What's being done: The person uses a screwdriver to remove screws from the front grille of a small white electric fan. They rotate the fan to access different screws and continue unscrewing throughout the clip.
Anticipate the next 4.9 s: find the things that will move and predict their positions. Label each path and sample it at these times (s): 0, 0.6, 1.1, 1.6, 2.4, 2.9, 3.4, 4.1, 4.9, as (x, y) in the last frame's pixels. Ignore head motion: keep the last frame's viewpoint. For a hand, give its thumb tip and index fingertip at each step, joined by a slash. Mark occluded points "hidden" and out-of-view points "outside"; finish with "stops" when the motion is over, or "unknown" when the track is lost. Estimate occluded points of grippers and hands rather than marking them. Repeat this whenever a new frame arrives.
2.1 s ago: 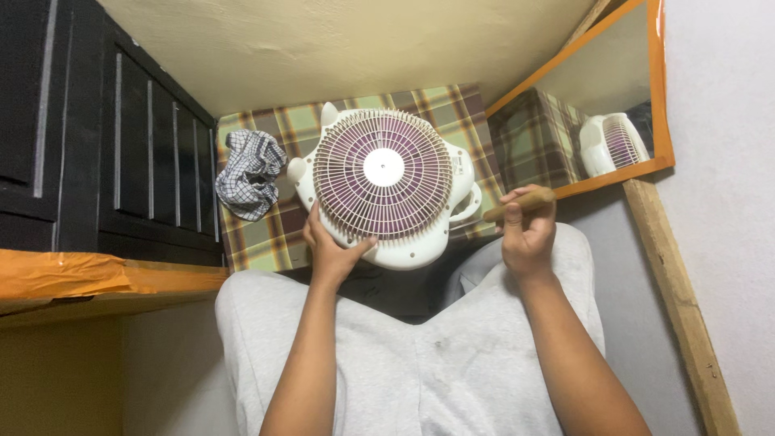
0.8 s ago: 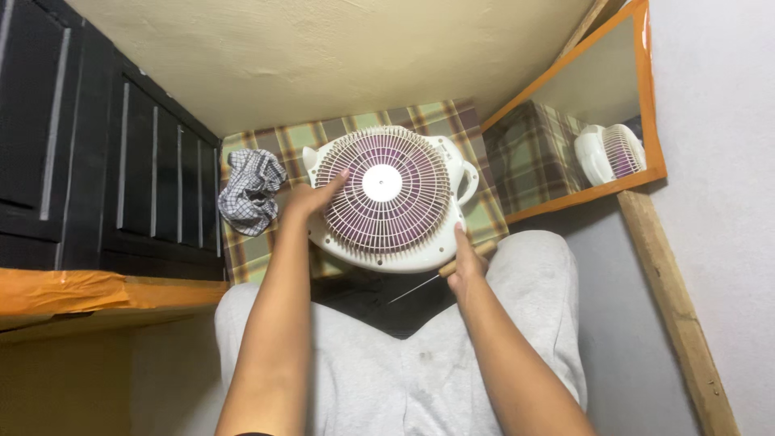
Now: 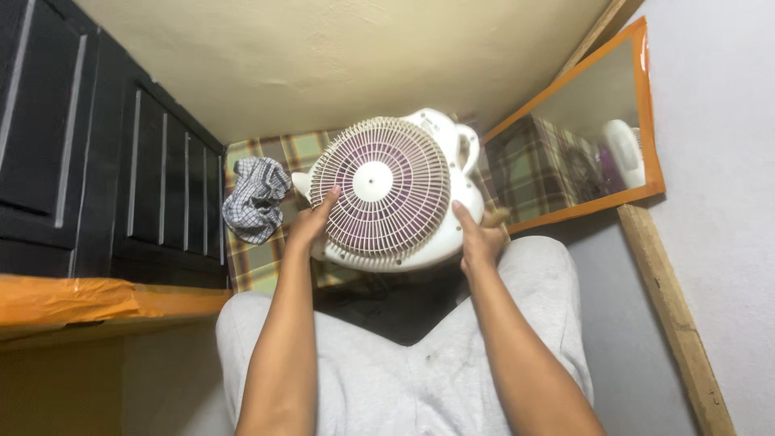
small white electric fan: (385, 191) (364, 148) (362, 156) (364, 180) (374, 194) (374, 188) (373, 176) stops
wooden-handled screwdriver: (492, 220) (475, 129) (453, 114) (459, 136) (475, 168) (475, 158) (472, 138) (476, 142) (517, 153)
left hand: (338, 190)/(331, 211) (325, 216)/(351, 208) (351, 226)/(365, 221) (372, 240)/(378, 237) (371, 246)/(367, 241) (365, 243)/(361, 241) (351, 240)/(274, 181) (358, 240)/(278, 188) (357, 179)/(319, 123)
right hand: (458, 205)/(480, 206) (409, 142)/(441, 100) (394, 144)/(416, 99) (417, 179)/(419, 129) (432, 199)/(439, 157) (437, 196)/(443, 145) (440, 188)/(446, 135) (442, 184)/(449, 128) (507, 155)/(517, 137)

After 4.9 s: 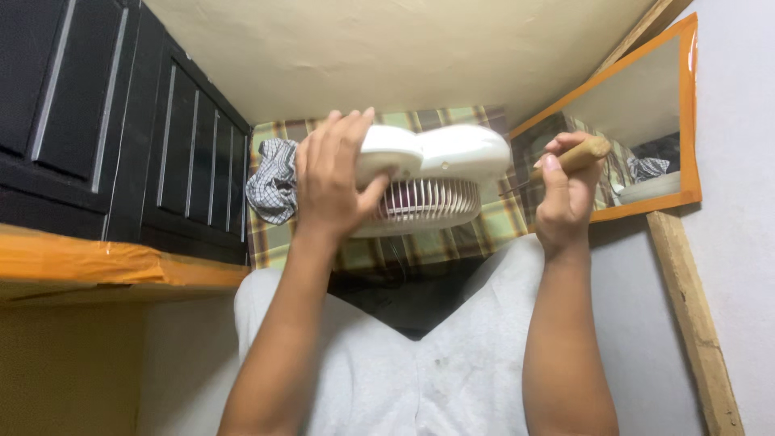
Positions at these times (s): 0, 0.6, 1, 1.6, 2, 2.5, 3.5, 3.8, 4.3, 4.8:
small white electric fan: (409, 176) (417, 174) (424, 179) (417, 176) (417, 187) (413, 177) (403, 134) (402, 136) stops
wooden-handled screwdriver: (562, 163) (621, 173) (584, 251) (494, 249) (486, 269) (499, 243) (486, 115) (474, 130) (470, 127) (471, 124)
left hand: (393, 175)/(364, 116) (396, 150)/(375, 106) (406, 165)/(393, 121) (399, 154)/(391, 115) (429, 161)/(432, 156) (413, 147)/(378, 98) (412, 143)/(334, 37) (411, 142)/(333, 39) stops
right hand: (551, 164)/(564, 147) (672, 187)/(659, 165) (576, 285)/(597, 249) (479, 279)/(500, 266) (473, 288)/(486, 274) (500, 278)/(509, 245) (490, 146)/(507, 121) (473, 158)/(497, 144) (479, 182)/(503, 159) (502, 193)/(508, 158)

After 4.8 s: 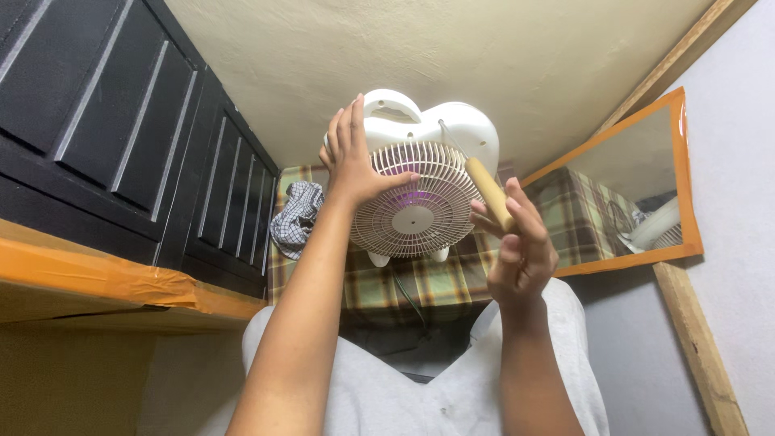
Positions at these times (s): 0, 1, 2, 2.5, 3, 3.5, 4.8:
wooden-handled screwdriver: (480, 177) (487, 177) (486, 179) (472, 187) (483, 182) (494, 199) (470, 199)
right hand: (506, 236)/(511, 207) (498, 230)/(515, 216) (528, 233)/(509, 202) (476, 249)/(481, 219) (484, 238)/(500, 212) (522, 244)/(548, 243) (492, 238)/(514, 238)

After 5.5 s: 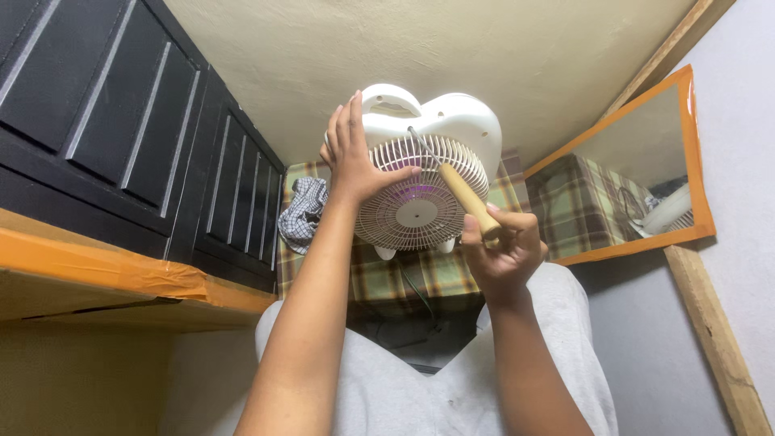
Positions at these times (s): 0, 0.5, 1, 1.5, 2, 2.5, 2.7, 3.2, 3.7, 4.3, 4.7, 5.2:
small white electric fan: (415, 173) (415, 172) (413, 170) (407, 164) (403, 149) (404, 144) (403, 143) (409, 146) (408, 153) (411, 151) (408, 150) (404, 152)
wooden-handled screwdriver: (453, 182) (446, 183) (436, 186) (441, 181) (436, 191) (444, 193) (447, 191) (445, 192) (445, 188) (443, 189) (442, 192) (448, 173)
right hand: (469, 218)/(492, 211) (452, 214)/(474, 204) (433, 232)/(443, 202) (449, 212)/(466, 197) (455, 216)/(434, 225) (462, 202)/(444, 217) (454, 194)/(452, 213) (447, 201)/(441, 216) (451, 191)/(446, 206) (455, 193)/(438, 210) (443, 206)/(445, 215) (461, 198)/(471, 189)

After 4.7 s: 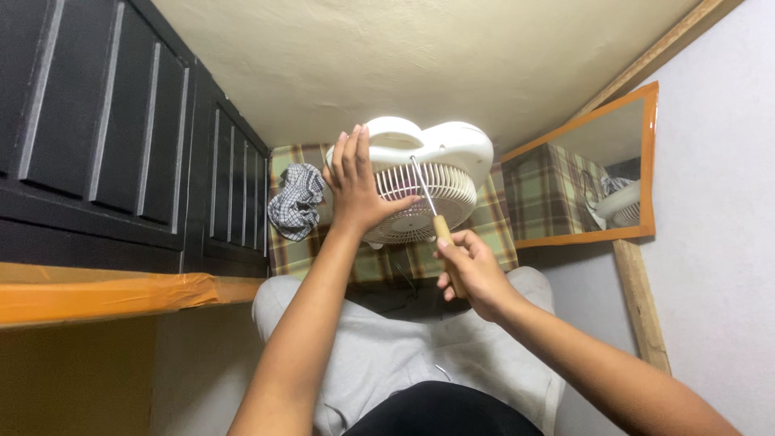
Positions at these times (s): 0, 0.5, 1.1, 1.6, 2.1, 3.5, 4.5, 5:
wooden-handled screwdriver: (441, 226) (449, 214) (449, 213) (445, 217) (436, 226) (448, 210) (447, 215) (449, 230)
right hand: (442, 242)/(442, 246) (459, 239)/(469, 230) (439, 232)/(465, 220) (450, 224)/(446, 231) (451, 233)/(448, 224) (446, 242)/(469, 227) (448, 237)/(458, 227) (449, 252)/(460, 245)

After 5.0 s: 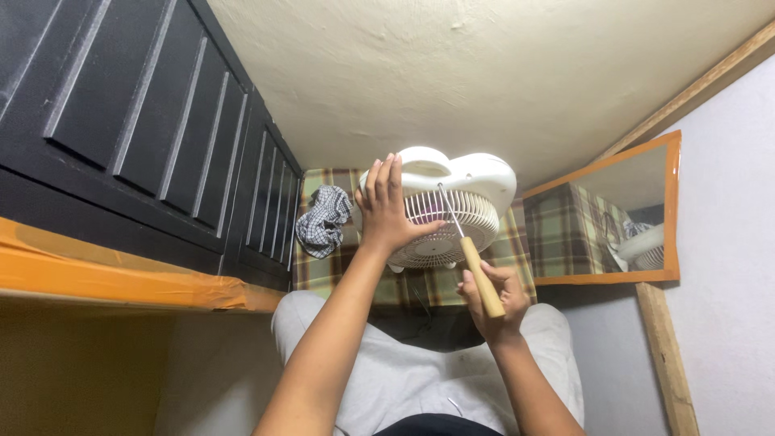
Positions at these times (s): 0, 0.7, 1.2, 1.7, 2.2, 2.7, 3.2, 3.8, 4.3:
small white electric fan: (436, 210) (443, 223) (452, 222) (437, 218) (427, 216) (410, 217) (413, 219) (423, 220) (425, 218)
wooden-handled screwdriver: (470, 251) (478, 280) (512, 250) (494, 226) (479, 215) (456, 216) (454, 201) (477, 190) (477, 187)
left hand: (444, 227)/(397, 161) (399, 225)/(369, 187) (405, 221)/(391, 197) (398, 207)/(378, 183) (404, 198)/(378, 190) (374, 217)/(337, 188) (369, 187)/(351, 174) (370, 184)/(380, 170) (366, 186)/(381, 172)
right hand: (468, 272)/(479, 266) (475, 301)/(484, 278) (513, 262)/(515, 243) (498, 229)/(494, 216) (485, 214)/(479, 205) (465, 225)/(466, 214) (463, 202)/(485, 182) (526, 202)/(537, 175) (525, 189)/(539, 167)

